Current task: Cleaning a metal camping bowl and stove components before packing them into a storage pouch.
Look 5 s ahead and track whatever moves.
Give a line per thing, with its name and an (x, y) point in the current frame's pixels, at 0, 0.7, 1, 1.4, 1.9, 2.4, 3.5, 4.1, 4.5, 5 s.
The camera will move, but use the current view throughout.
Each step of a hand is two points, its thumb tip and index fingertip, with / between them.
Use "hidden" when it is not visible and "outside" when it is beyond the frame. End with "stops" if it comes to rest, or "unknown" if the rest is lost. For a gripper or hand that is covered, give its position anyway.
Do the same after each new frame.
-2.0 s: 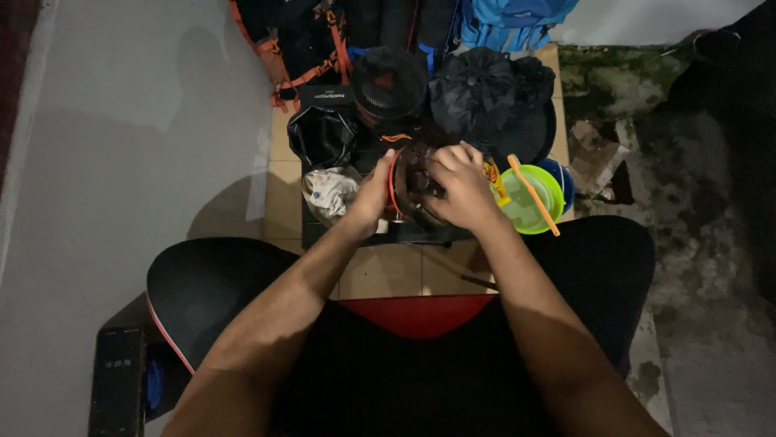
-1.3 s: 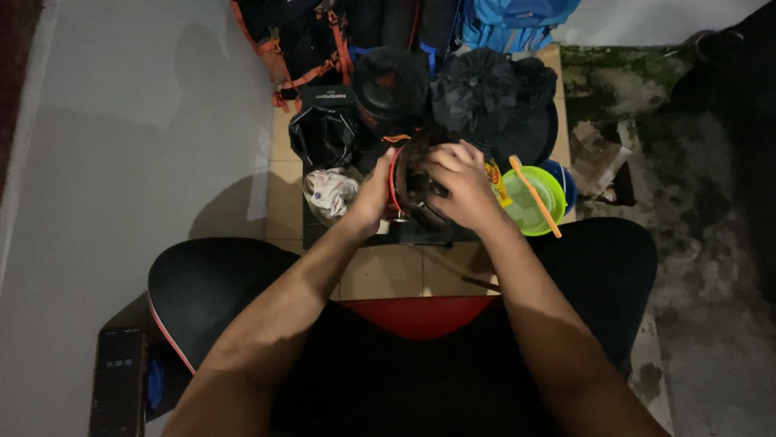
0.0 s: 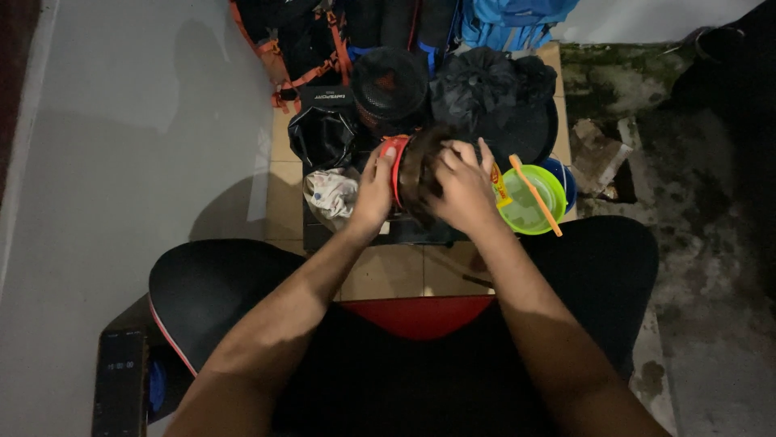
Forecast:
left hand: (395, 140)/(395, 135) (393, 146)/(397, 151) (394, 147)/(400, 164) (393, 144)/(396, 149) (394, 146)/(398, 158) (399, 133)/(401, 142) (396, 144)/(390, 135) (397, 141)/(395, 138) (397, 144)/(396, 152) (395, 146)/(387, 133)

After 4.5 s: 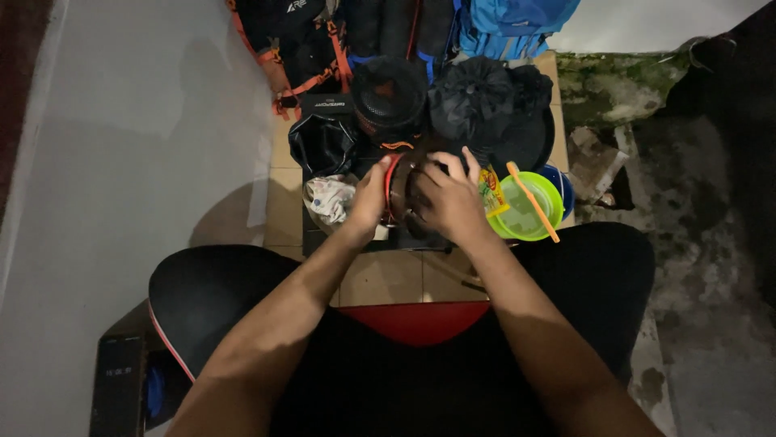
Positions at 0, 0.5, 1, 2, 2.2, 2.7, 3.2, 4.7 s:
camping stove with red base and metal petal windscreen: (409, 187) (412, 180) (411, 188) (416, 173) (415, 172) (405, 200) (418, 197) (418, 196)
left hand: (395, 152)/(394, 160) (394, 154)/(386, 141) (392, 156)/(395, 150) (387, 155)/(390, 153) (373, 163)/(378, 164) (382, 166)/(370, 185) (405, 211)/(406, 190) (416, 219)/(411, 188)
right hand: (418, 207)/(419, 186) (429, 199)/(433, 184) (421, 200)/(426, 190) (461, 164)/(457, 164) (461, 160)/(459, 158) (447, 187)/(452, 183) (440, 203)/(447, 195) (429, 212)/(435, 222)

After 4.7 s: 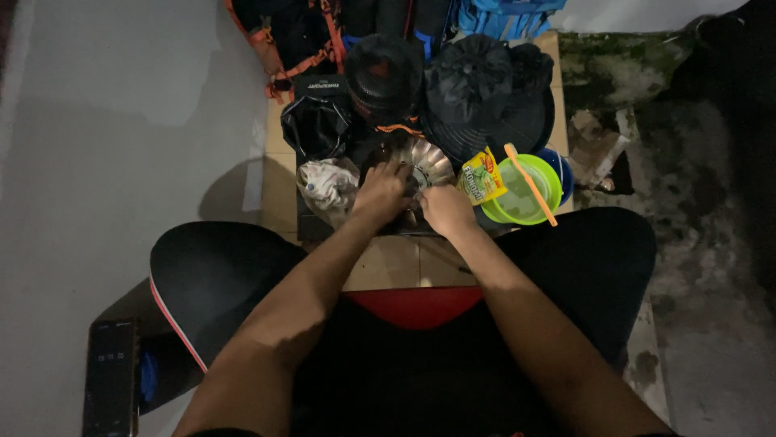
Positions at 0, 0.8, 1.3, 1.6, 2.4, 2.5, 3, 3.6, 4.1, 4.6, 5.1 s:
camping stove with red base and metal petal windscreen: (413, 181) (413, 183) (409, 186) (399, 186) (398, 184) (398, 182) (401, 184) (400, 182) (401, 183) (404, 178) (409, 171)
left hand: (411, 205)/(406, 172) (409, 203)/(401, 185) (401, 208)/(395, 166) (386, 186)/(380, 148) (393, 182)/(369, 158) (393, 181)/(370, 159) (395, 182)/(368, 161) (398, 184)/(370, 167) (369, 155)/(366, 177) (391, 140)/(396, 134) (397, 150)/(394, 115)
right hand: (425, 196)/(431, 207) (423, 200)/(433, 215) (412, 198)/(424, 189) (402, 194)/(409, 186) (398, 197)/(404, 180) (397, 195)/(403, 179) (402, 201)/(402, 181) (401, 201)/(405, 178) (409, 194)/(411, 189) (413, 190)/(407, 157) (421, 183)/(421, 152)

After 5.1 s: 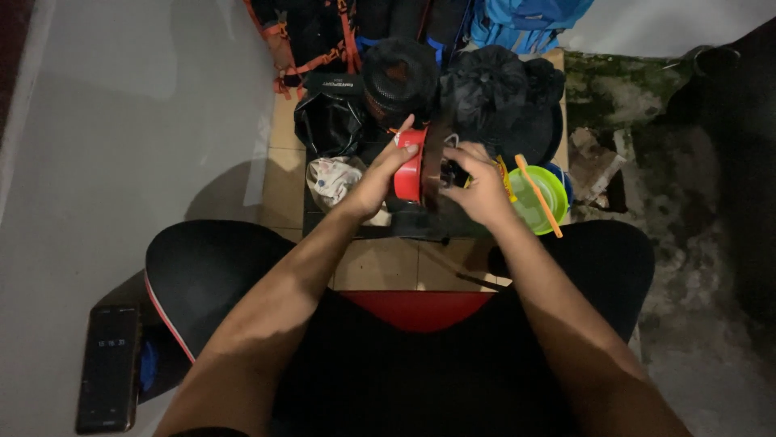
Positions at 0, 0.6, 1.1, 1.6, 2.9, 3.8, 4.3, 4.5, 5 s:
camping stove with red base and metal petal windscreen: (427, 169) (421, 160) (418, 170) (421, 166) (420, 173) (416, 163) (413, 150) (410, 148) (406, 145)
left hand: (420, 146)/(416, 113) (396, 122)/(423, 148) (396, 135)/(420, 162) (414, 127)/(419, 156) (408, 135)/(419, 163) (398, 126)/(416, 151) (389, 112)/(410, 134) (387, 111)/(406, 125) (387, 122)/(394, 117)
right hand: (436, 182)/(440, 151) (441, 176)/(442, 139) (431, 187)/(431, 160) (427, 180)/(444, 168) (414, 183)/(429, 174) (409, 173)/(433, 171) (424, 160)/(433, 138) (417, 169)/(423, 157) (426, 161)/(425, 171)

